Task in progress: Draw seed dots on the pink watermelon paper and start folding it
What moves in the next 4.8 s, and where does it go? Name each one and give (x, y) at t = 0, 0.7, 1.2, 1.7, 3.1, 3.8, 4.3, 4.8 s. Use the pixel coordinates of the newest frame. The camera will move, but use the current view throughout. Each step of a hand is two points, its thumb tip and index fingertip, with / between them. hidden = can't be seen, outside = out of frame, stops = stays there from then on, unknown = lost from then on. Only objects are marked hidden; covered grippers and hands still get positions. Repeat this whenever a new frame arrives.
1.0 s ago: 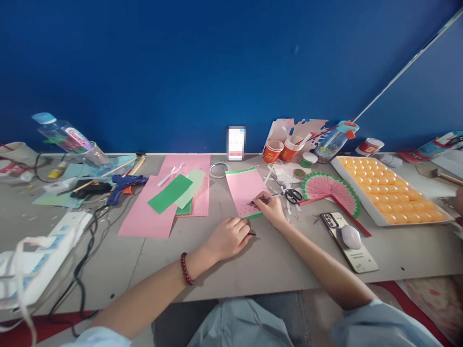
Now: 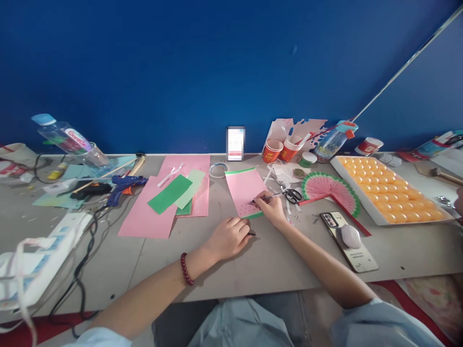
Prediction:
black pen: (265, 199) (269, 196) (269, 197) (270, 196) (273, 195) (275, 194) stops
right hand: (257, 200)/(257, 202) (260, 198)/(260, 202) (260, 198)/(261, 202) (261, 196)/(262, 201) (264, 195)/(265, 199) (267, 193)/(268, 197) stops

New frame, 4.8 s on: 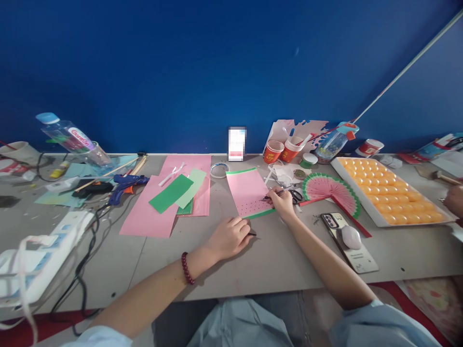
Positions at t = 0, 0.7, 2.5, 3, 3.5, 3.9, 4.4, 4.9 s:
black pen: (277, 194) (280, 193) (284, 190) (284, 190) (285, 190) stops

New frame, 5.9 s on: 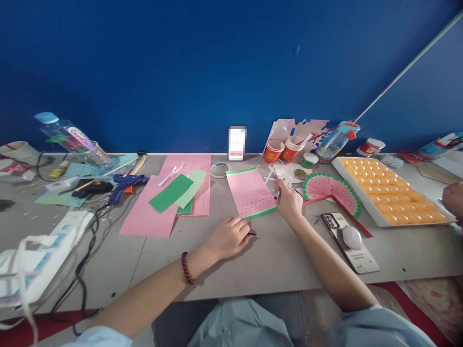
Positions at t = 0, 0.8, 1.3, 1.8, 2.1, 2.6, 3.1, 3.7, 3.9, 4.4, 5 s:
pink paper with green edges: (250, 192) (252, 188) (279, 219) (253, 201) (249, 196) (250, 192) (249, 188) stops
black pen: (282, 192) (285, 190) (282, 176) (242, 175) (257, 178) (268, 193) (263, 192) (254, 199) stops
black pen cap: (252, 233) (254, 238) (259, 256) (254, 234) (250, 228) stops
left hand: (250, 235)/(249, 233) (253, 240)/(254, 234) (256, 257)/(255, 252) (252, 237)/(249, 236) (249, 230)/(248, 227) stops
right hand: (280, 193)/(274, 184) (275, 191)/(274, 179) (275, 185)/(265, 179) (240, 177)/(232, 175) (248, 173)/(240, 175) (263, 188)/(253, 191) (255, 190)/(251, 191) (240, 194)/(248, 204) stops

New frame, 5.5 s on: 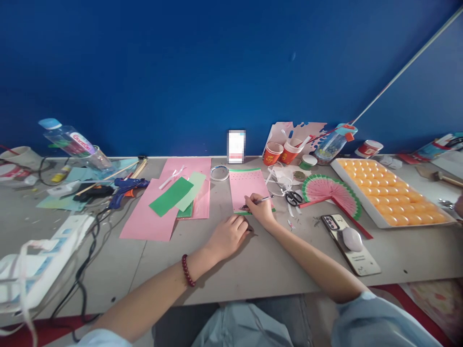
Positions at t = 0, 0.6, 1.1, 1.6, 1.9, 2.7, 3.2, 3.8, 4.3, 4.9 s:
black pen: (258, 201) (258, 201) (260, 200) (262, 199) (262, 199) (262, 198) (265, 199) stops
right hand: (245, 197)/(252, 206) (246, 197)/(253, 206) (249, 195)/(255, 205) (251, 196)/(256, 205) (251, 196)/(257, 204) (252, 196)/(257, 204) (251, 195)/(260, 203) stops

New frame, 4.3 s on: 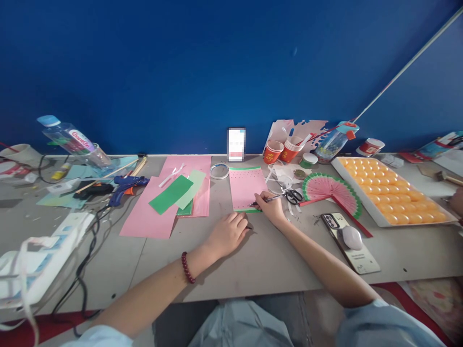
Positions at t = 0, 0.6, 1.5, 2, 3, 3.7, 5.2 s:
black pen: (268, 200) (268, 199) (272, 199) (272, 198) (274, 198) (276, 197) (278, 196)
right hand: (254, 194)/(261, 204) (254, 194)/(262, 204) (258, 194)/(266, 204) (258, 194)/(266, 204) (262, 193)/(268, 202) (266, 193)/(271, 202) (267, 189)/(272, 200)

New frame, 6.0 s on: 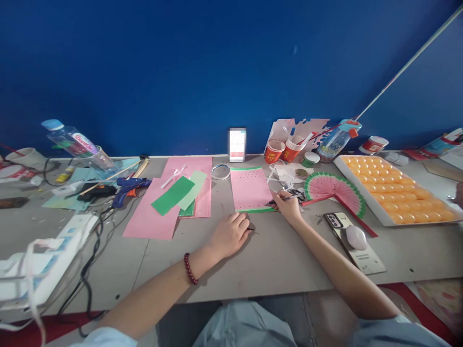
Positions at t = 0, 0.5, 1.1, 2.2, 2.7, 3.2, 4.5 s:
black pen: (284, 199) (284, 198) (284, 198) (290, 198) (291, 198) (295, 197) (297, 199)
right hand: (271, 193)/(277, 202) (272, 194)/(277, 203) (273, 193)/(279, 202) (278, 194)/(282, 203) (278, 194)/(282, 203) (283, 194)/(285, 202) (282, 189)/(286, 201)

